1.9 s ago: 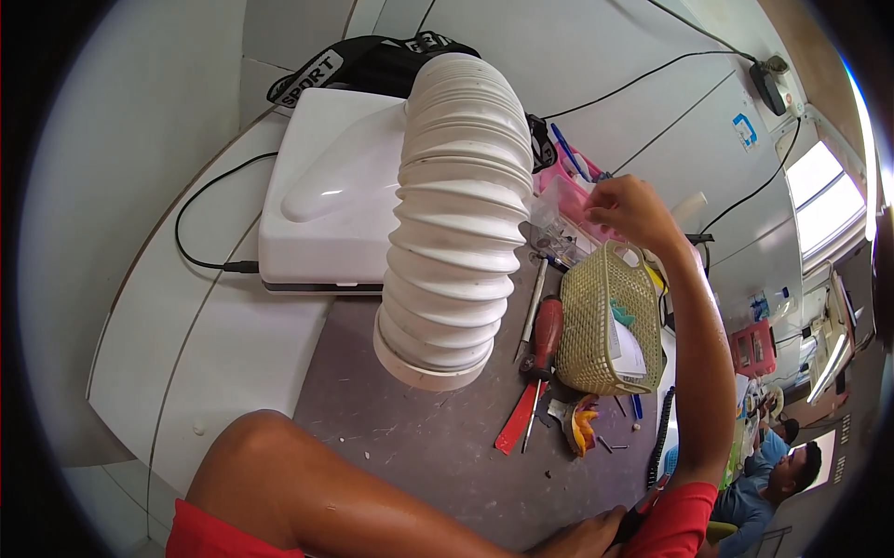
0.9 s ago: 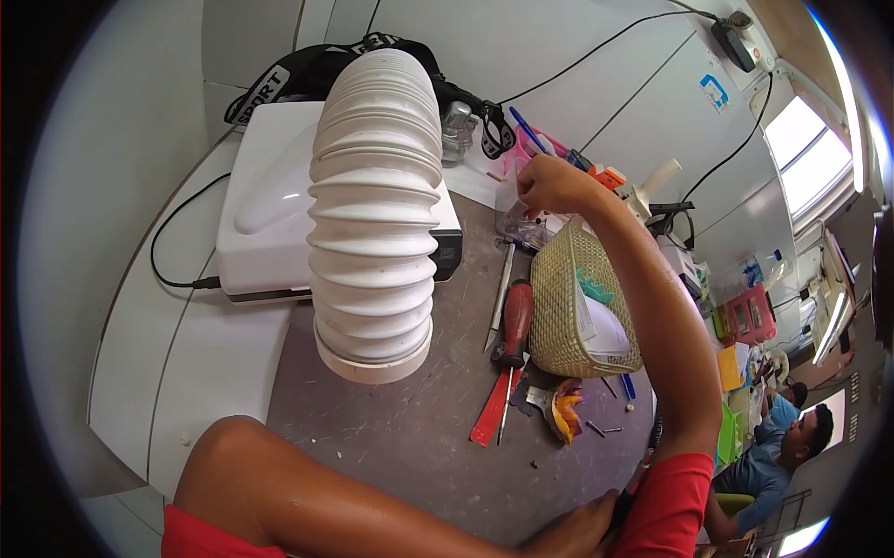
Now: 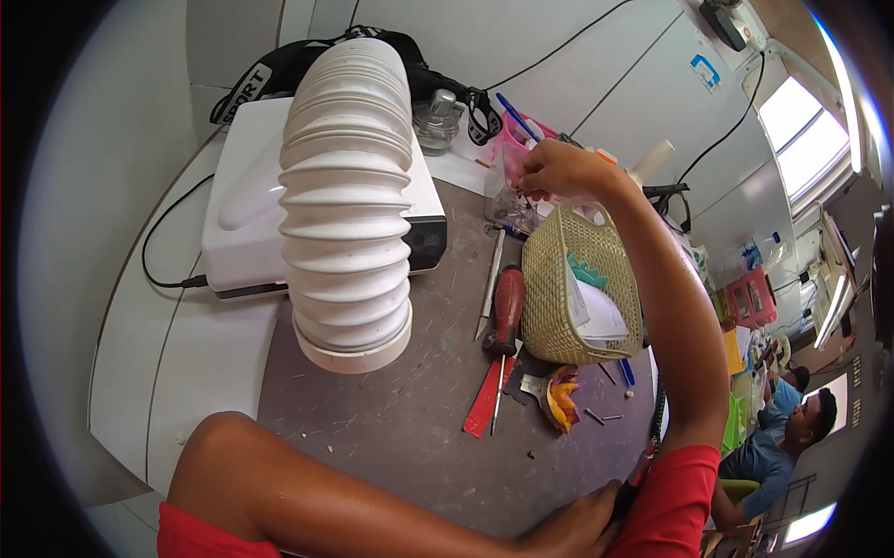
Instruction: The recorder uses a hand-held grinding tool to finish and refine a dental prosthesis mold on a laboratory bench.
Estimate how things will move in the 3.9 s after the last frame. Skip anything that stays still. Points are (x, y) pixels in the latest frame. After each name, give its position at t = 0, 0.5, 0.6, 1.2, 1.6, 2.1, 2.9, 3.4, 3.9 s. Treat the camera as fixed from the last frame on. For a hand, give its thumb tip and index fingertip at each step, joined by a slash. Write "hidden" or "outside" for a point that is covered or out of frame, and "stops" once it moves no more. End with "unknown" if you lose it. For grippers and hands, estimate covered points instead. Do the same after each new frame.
beige woven plastic basket: (580, 287) (580, 287) (580, 287) (580, 287) (711, 269) (718, 342) (717, 362) stops
right hand: (521, 187)/(522, 192) (551, 181)/(558, 166) (559, 187)/(564, 164) (620, 279)/(625, 279) (726, 266)/(711, 263) (734, 346)/(730, 344) (728, 330)/(738, 326) (554, 202)/(553, 194) (548, 204)/(555, 198)

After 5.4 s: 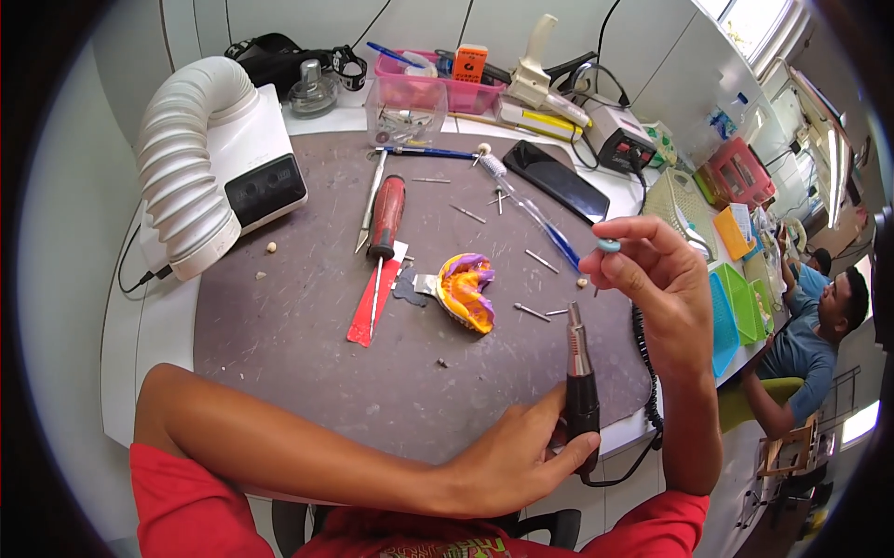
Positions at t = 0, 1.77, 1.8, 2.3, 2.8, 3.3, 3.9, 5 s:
light blue grinding disc bit: (608, 247) (581, 279) (581, 279) (566, 271) (549, 257) (559, 270) (568, 271) (569, 270)
left hand: (593, 438)/(586, 416) (599, 440)/(588, 417) (599, 439)/(588, 417) (598, 431)/(587, 410) (593, 409)/(593, 387) (599, 413)/(595, 397) stops
right hand: (604, 257)/(596, 227) (592, 280)/(569, 265) (592, 280)/(568, 265) (564, 388)/(594, 368) (572, 348)/(577, 359) (639, 152)/(652, 148) (636, 163)/(651, 148) (635, 163)/(650, 149)

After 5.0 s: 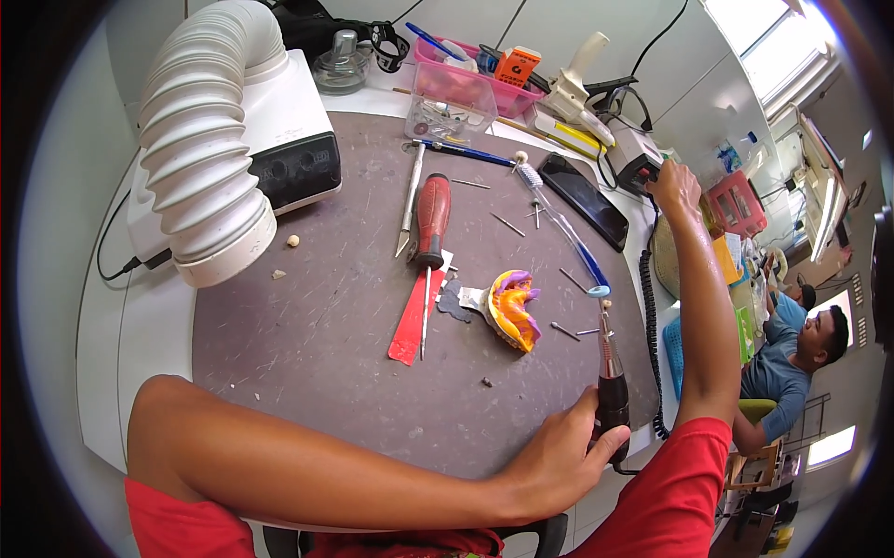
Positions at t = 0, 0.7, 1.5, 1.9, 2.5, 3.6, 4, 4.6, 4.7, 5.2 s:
black rotary grinding handpiece: (612, 395) (618, 394) (629, 317) (591, 381) (573, 399) (558, 378) (566, 377) (675, 154) (661, 155) (651, 210)
light blue grinding disc bit: (599, 292) (623, 302) (613, 234) (550, 383) (535, 414) (517, 380) (527, 377) (664, 129) (659, 136) (624, 184)
small dark metal dental piece: (486, 381) (486, 381) (485, 379) (508, 380) (516, 385) (503, 390) (513, 386) (502, 386) (499, 384) (484, 381)
left hand: (624, 429)/(611, 415) (627, 426)/(621, 397) (470, 376)/(482, 362) (484, 387)/(493, 374) (507, 392)/(503, 383) (493, 400)/(487, 392) (499, 398)/(493, 391) (489, 390)/(483, 384) (486, 392)/(482, 384) (474, 383)/(470, 378)
right hand: (648, 188)/(664, 176) (686, 249)/(656, 265) (589, 293)/(618, 305) (547, 377)/(552, 355) (517, 404)/(532, 381) (493, 414)/(566, 385) (504, 409)/(574, 385) (653, 162)/(664, 174) (645, 167)/(659, 175) (639, 170)/(651, 164)

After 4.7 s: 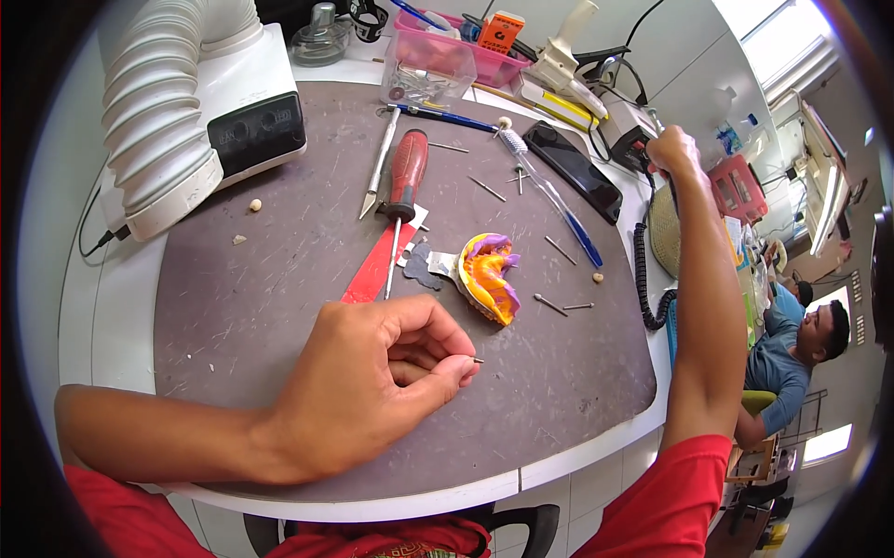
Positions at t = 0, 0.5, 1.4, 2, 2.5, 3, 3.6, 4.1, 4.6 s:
beige woven plastic basket: (665, 230) (665, 230) (665, 230) (665, 230) (665, 230) (665, 230) (708, 195) (688, 248) (682, 250)
black rotary grinding handpiece: (661, 131) (649, 184) (571, 377) (548, 374) (548, 374) (548, 374) (548, 374) (548, 374) (485, 381)
light blue grinding disc bit: (658, 109) (620, 151) (412, 364) hidden hidden hidden hidden hidden (427, 384)
small dark metal dental piece: (478, 360) (440, 353) (421, 297) (433, 344) (433, 344) (443, 349) (456, 364) (463, 358) (463, 334)
blue plastic basket: (672, 329) (672, 329) (672, 329) (672, 329) (737, 311) (717, 301) stops
left hand: (462, 368)/(458, 359) (449, 358)/(445, 352) (444, 306)/(432, 301) (451, 356)/(445, 352) (450, 354)/(442, 347) (456, 361)/(451, 355) (459, 371)/(456, 361) (461, 369)/(459, 359) (450, 351)/(448, 341)
right hand: (644, 143)/(658, 152) (638, 146)/(650, 141) (471, 389)/(490, 368) (693, 373)/(714, 368) (700, 317)/(713, 319) (695, 251)/(718, 236) (702, 218)/(714, 214) (688, 285)/(703, 283) (498, 413)/(511, 369)

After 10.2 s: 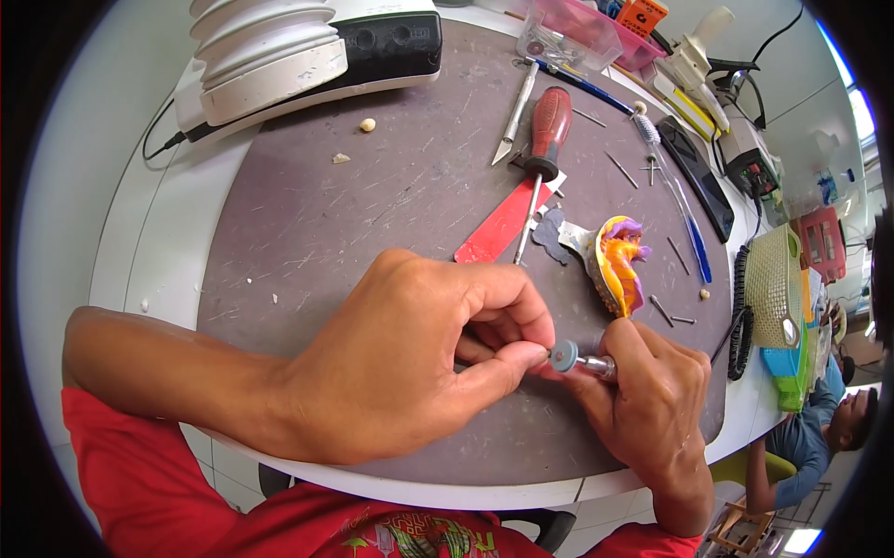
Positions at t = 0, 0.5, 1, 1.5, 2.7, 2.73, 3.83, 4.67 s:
black rotary grinding handpiece: (608, 367) (613, 360) (606, 372) (617, 364) (648, 371) (643, 367) (614, 363) (611, 365)
light blue grinding disc bit: (563, 356) (570, 346) (560, 362) (574, 351) (618, 359) (608, 356) (570, 351) (564, 353)

